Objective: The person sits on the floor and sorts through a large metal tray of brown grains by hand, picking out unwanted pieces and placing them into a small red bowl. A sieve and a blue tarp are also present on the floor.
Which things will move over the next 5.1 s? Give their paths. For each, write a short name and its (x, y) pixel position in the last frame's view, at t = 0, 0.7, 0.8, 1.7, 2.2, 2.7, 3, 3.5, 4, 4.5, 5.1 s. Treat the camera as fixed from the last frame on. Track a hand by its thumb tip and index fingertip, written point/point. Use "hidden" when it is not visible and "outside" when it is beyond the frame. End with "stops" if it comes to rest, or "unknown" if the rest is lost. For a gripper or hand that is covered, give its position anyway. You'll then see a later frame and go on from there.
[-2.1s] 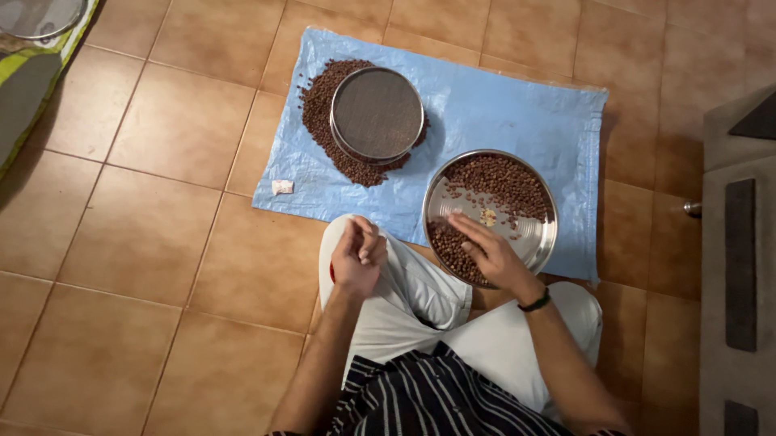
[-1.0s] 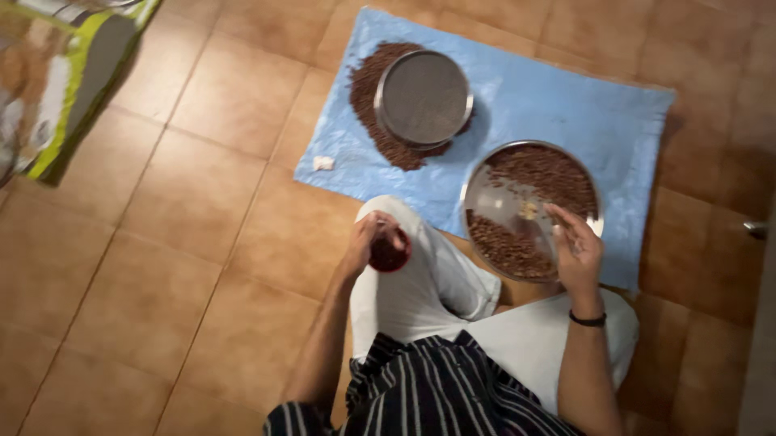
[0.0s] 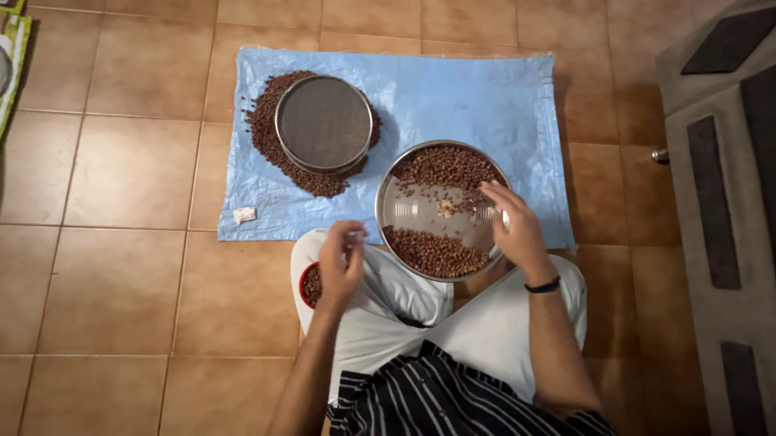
small bunch of brown grains: hidden (467, 210) (467, 209) (459, 210) (459, 212) (457, 210) (449, 210) (464, 211) (459, 211) (484, 216) (484, 213)
left hand: (361, 237)/(361, 229) (435, 202)/(445, 189) (435, 202)/(444, 187) (435, 190)/(437, 188) (438, 200)/(443, 193) (441, 205)/(441, 197) (413, 179)/(415, 187) (433, 200)/(430, 197) (429, 204)/(428, 200) (468, 206)/(479, 200) (462, 206)/(471, 200)
right hand: (492, 210)/(483, 186) (492, 228)/(493, 220) (484, 221)/(483, 215) (484, 202)/(481, 204) (479, 212)/(469, 201) (472, 209)/(466, 197) (465, 211)/(467, 204) (508, 214)/(503, 209) (481, 204)/(484, 201) (501, 204)/(496, 197) (528, 189)/(525, 186)

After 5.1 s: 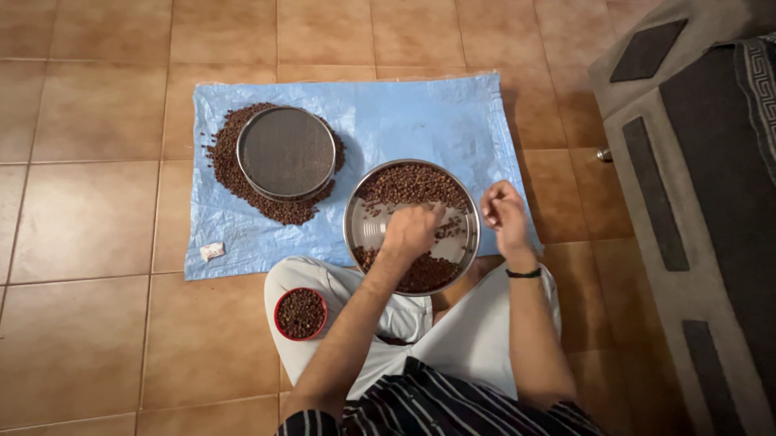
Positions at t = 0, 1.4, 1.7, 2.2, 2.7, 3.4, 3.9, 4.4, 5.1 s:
small bunch of brown grains: (450, 226) (442, 231) (434, 229) (436, 231) (439, 234) (453, 232) (445, 232) hidden hidden
left hand: (430, 221)/(437, 215) (434, 210)/(435, 211) (387, 206)/(393, 217) (396, 212)/(407, 227) (421, 227)/(428, 219) (437, 231)/(433, 225) (410, 259)/(438, 267) (366, 227)/(374, 243) (390, 234)/(385, 230)
right hand: (488, 200)/(485, 197) (461, 229)/(450, 217) (457, 224)/(452, 218) (485, 209)/(480, 206) (454, 228)/(451, 220) (497, 227)/(493, 224) (419, 293)/(403, 278) (467, 249)/(449, 234) (456, 234)/(448, 224)

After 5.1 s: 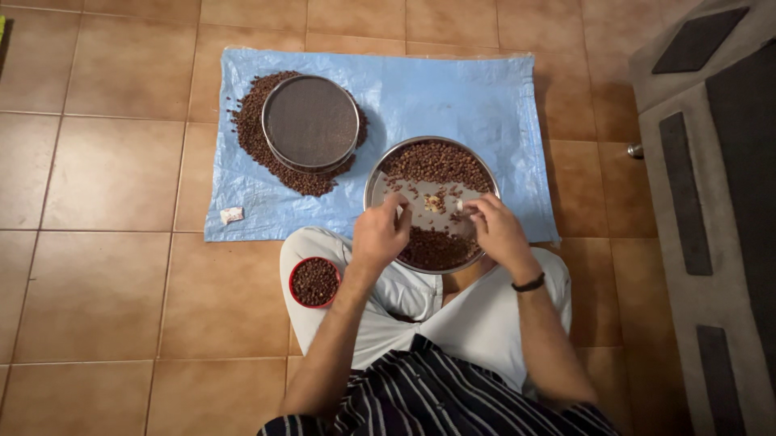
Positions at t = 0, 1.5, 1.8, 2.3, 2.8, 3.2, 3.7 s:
left hand: (407, 210)/(403, 206) (346, 203)/(360, 227) (366, 207)/(379, 229) (369, 208)/(382, 230) (369, 211)/(381, 233) (371, 210)/(381, 230) (399, 210)/(426, 243)
right hand: (473, 216)/(466, 205) (454, 218)/(451, 213) (450, 216)/(453, 212) (452, 208)/(452, 204) (443, 213)/(443, 207) (442, 217)/(437, 210) (444, 221)/(439, 217)

